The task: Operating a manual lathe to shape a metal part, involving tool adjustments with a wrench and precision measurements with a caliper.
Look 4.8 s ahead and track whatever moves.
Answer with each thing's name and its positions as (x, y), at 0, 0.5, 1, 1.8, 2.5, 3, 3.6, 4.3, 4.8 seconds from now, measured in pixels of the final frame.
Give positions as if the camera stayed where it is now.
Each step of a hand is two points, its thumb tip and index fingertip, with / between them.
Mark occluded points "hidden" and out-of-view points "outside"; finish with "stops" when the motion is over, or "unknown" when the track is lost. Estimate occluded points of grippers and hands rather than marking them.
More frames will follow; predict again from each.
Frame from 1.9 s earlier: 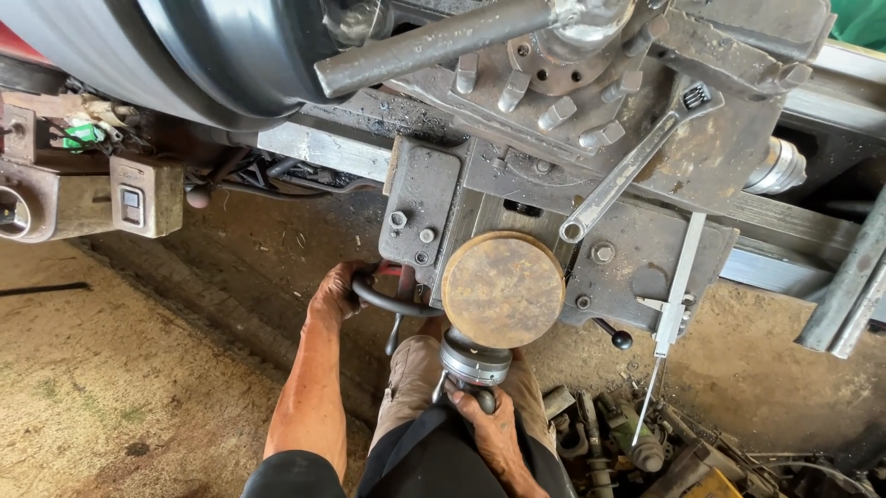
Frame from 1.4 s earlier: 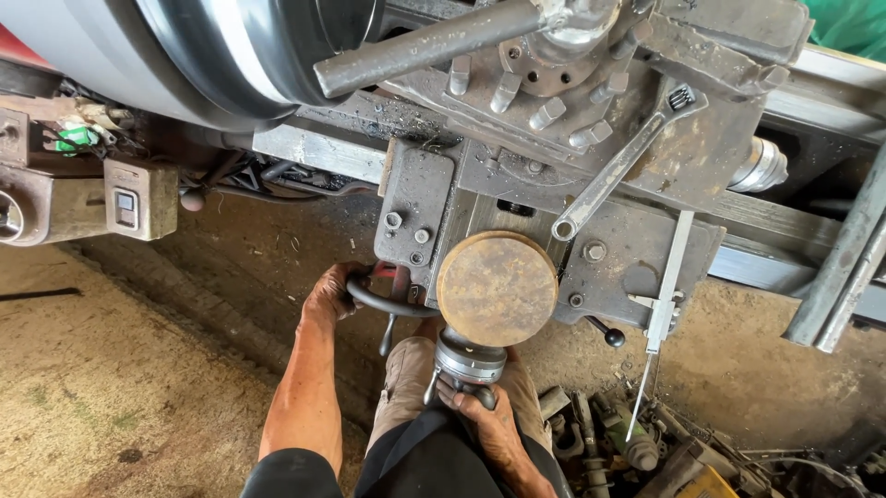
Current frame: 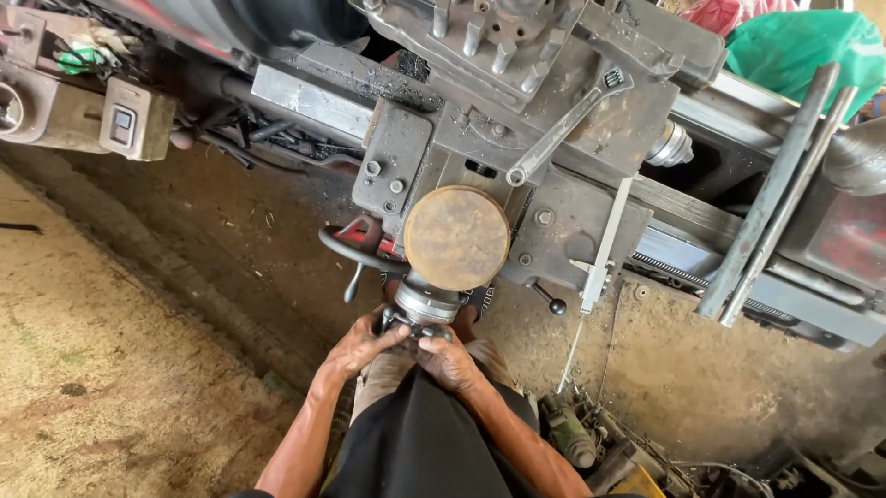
left hand: (415, 328)/(406, 313) (431, 329)/(422, 327) (427, 335)/(415, 337) (425, 336)/(406, 345) (423, 334)/(410, 345) (426, 335)/(411, 338) (431, 345)/(415, 333) (437, 348)/(407, 326) (449, 359)/(402, 329)
right hand: (414, 340)/(406, 314) (425, 340)/(429, 343) (560, 340)/(566, 330) (583, 317)/(595, 313) (592, 309)/(587, 311) (611, 321)/(614, 325) (437, 350)/(467, 340) (406, 328)/(444, 315) (410, 321)/(438, 303)

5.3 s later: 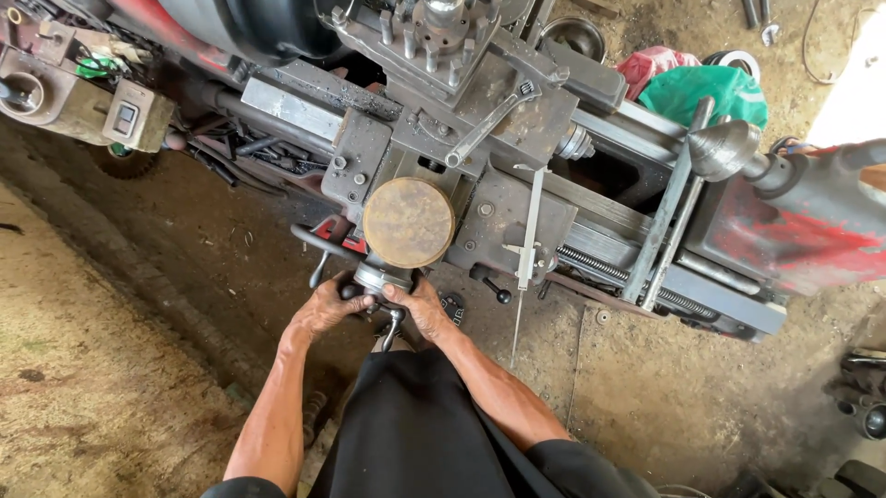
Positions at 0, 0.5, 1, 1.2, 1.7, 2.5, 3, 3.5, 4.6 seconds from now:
left hand: (376, 299)/(364, 278) (384, 311)/(358, 299) (388, 309)/(362, 299) (385, 309)/(360, 300) (369, 290)/(361, 295) (368, 299)/(356, 304) (387, 301)/(371, 316) (398, 309)/(363, 301) (378, 311)/(352, 310)
right hand: (374, 282)/(389, 262) (380, 285)/(392, 263) (393, 286)/(414, 284) (380, 286)/(417, 280) (358, 275)/(398, 274) (374, 275)/(393, 260) (382, 283)/(390, 265) (398, 288)/(417, 282) (358, 276)/(387, 268)

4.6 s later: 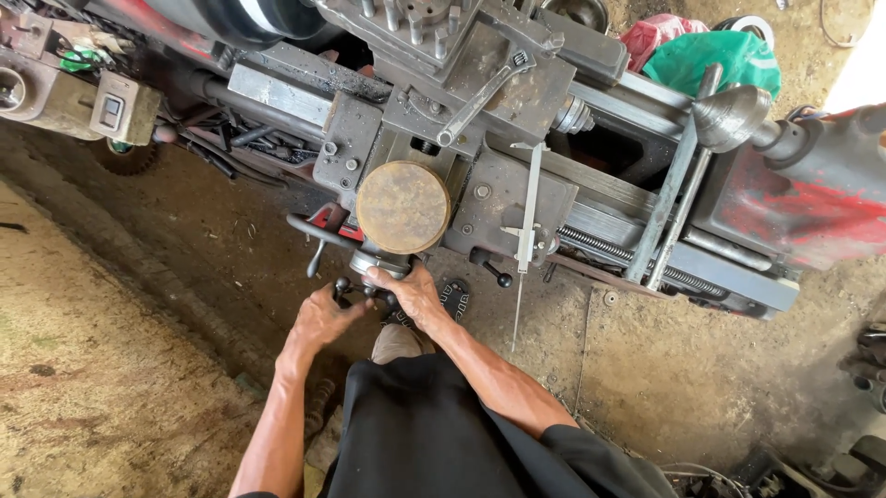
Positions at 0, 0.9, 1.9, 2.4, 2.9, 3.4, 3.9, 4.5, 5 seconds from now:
left hand: (372, 302)/(347, 302) (374, 295)/(363, 307) (375, 308)/(355, 293) (353, 277)/(387, 303) (350, 279)/(381, 297) (365, 285)/(365, 285) (369, 285)/(369, 283) (365, 295)/(369, 300) (370, 292)/(369, 295)
right hand: (346, 268)/(379, 258) (376, 273)/(390, 261) (351, 269)/(392, 261) (369, 273)/(388, 252) (374, 275)/(384, 257) (378, 289)/(391, 273) (390, 295)/(409, 275) (398, 296)/(415, 276) (410, 303)/(428, 283)

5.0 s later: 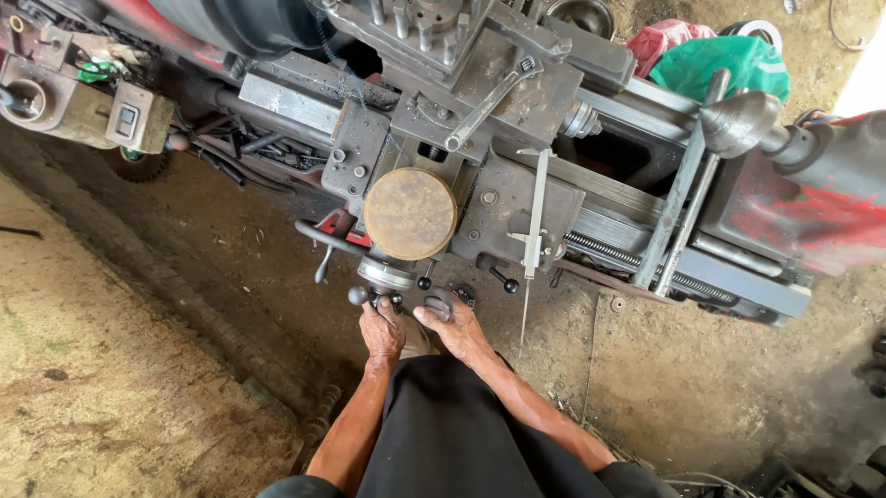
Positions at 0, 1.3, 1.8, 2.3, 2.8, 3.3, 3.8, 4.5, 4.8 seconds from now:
left hand: (377, 299)/(376, 301) outside unknown
right hand: (417, 309)/(434, 290) outside unknown

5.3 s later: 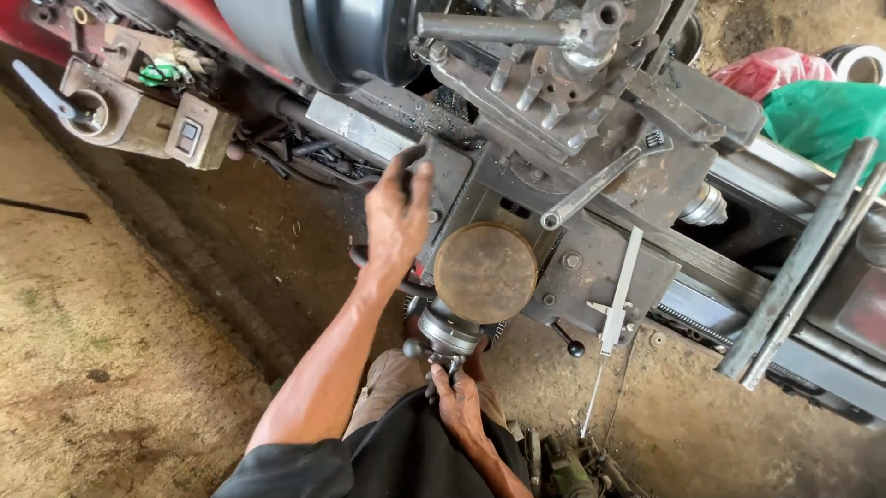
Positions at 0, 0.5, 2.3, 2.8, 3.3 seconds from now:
left hand: (421, 165)/(419, 144) (355, 242)/(366, 248) outside outside unknown
right hand: (436, 363)/(429, 378) (434, 362)/(431, 378) (536, 407)/(526, 407) unknown

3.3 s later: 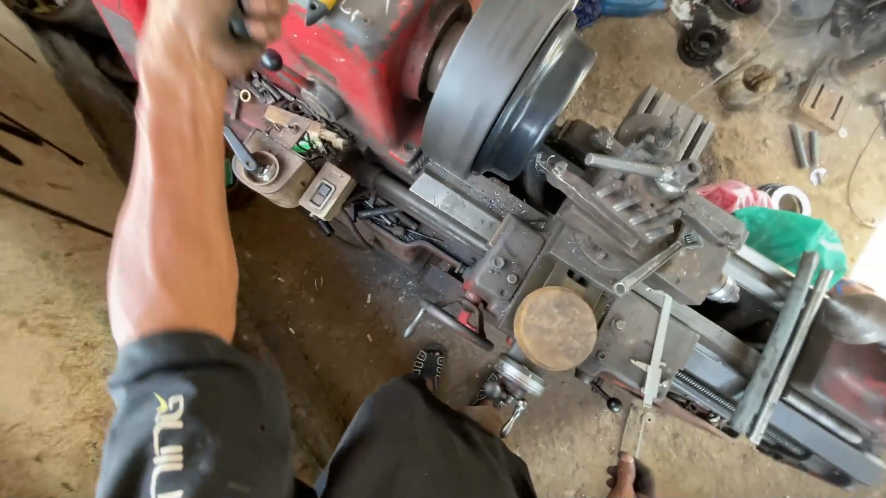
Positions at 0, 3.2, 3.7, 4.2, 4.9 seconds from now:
right hand: (628, 452)/(619, 458) (524, 403)/(513, 407) (529, 398)/(516, 404) (533, 408)/(524, 411) (505, 409)/(505, 394)

